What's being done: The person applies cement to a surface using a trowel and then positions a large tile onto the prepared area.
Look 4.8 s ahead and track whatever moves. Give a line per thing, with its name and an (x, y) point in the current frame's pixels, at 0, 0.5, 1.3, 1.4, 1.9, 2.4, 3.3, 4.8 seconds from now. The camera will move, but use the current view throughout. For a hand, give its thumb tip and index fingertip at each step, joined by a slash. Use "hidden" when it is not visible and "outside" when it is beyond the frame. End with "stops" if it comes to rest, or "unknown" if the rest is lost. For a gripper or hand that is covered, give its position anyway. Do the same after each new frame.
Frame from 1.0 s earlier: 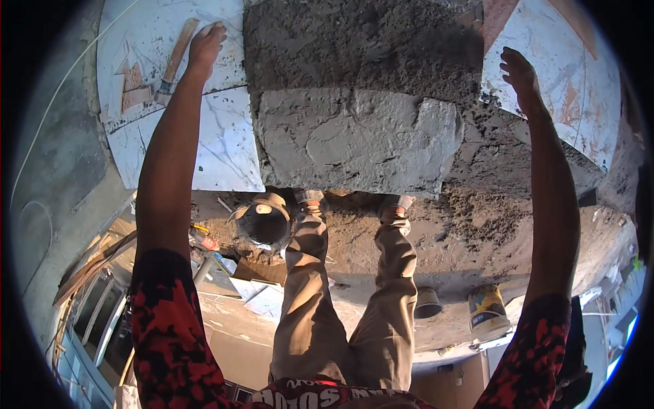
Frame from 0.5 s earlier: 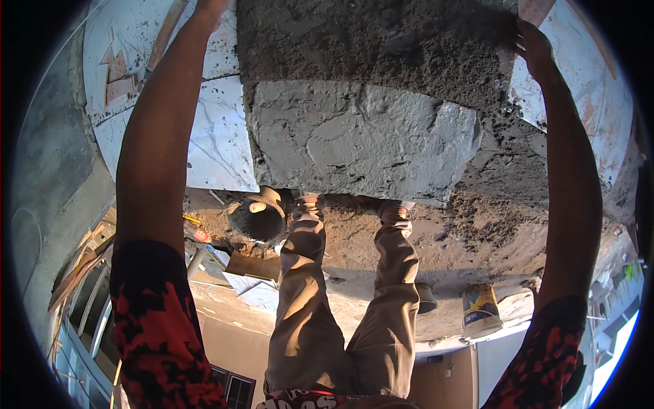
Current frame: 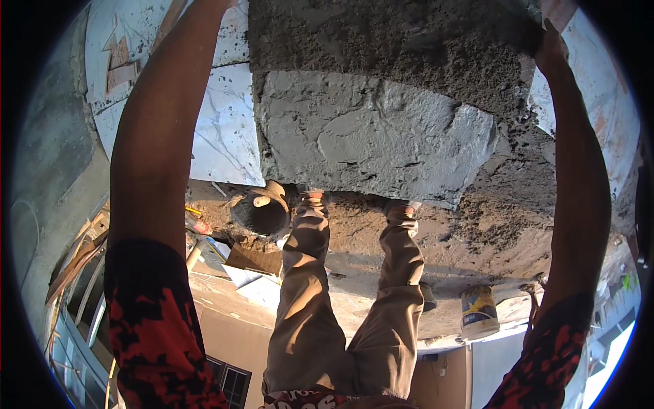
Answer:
large white marble-patterned tile with cement-coated back: (393, 29) (406, 31) (385, 45) (378, 60) (370, 157) (366, 155) (374, 145) (372, 133)
left hand: outside outside (130, 10)/outside (120, 61)/(137, 42) (189, 220)/(194, 201) (213, 212)/(221, 206) (224, 210)/(232, 203) (329, 112)/(326, 85)
right hand: (546, 23)/(532, 22) (579, 37)/(558, 29) (606, 124)/(578, 87) (605, 155)/(590, 122) (503, 236)/(509, 223) (501, 222)/(493, 231) (501, 212)/(495, 217) (456, 116)/(474, 99)

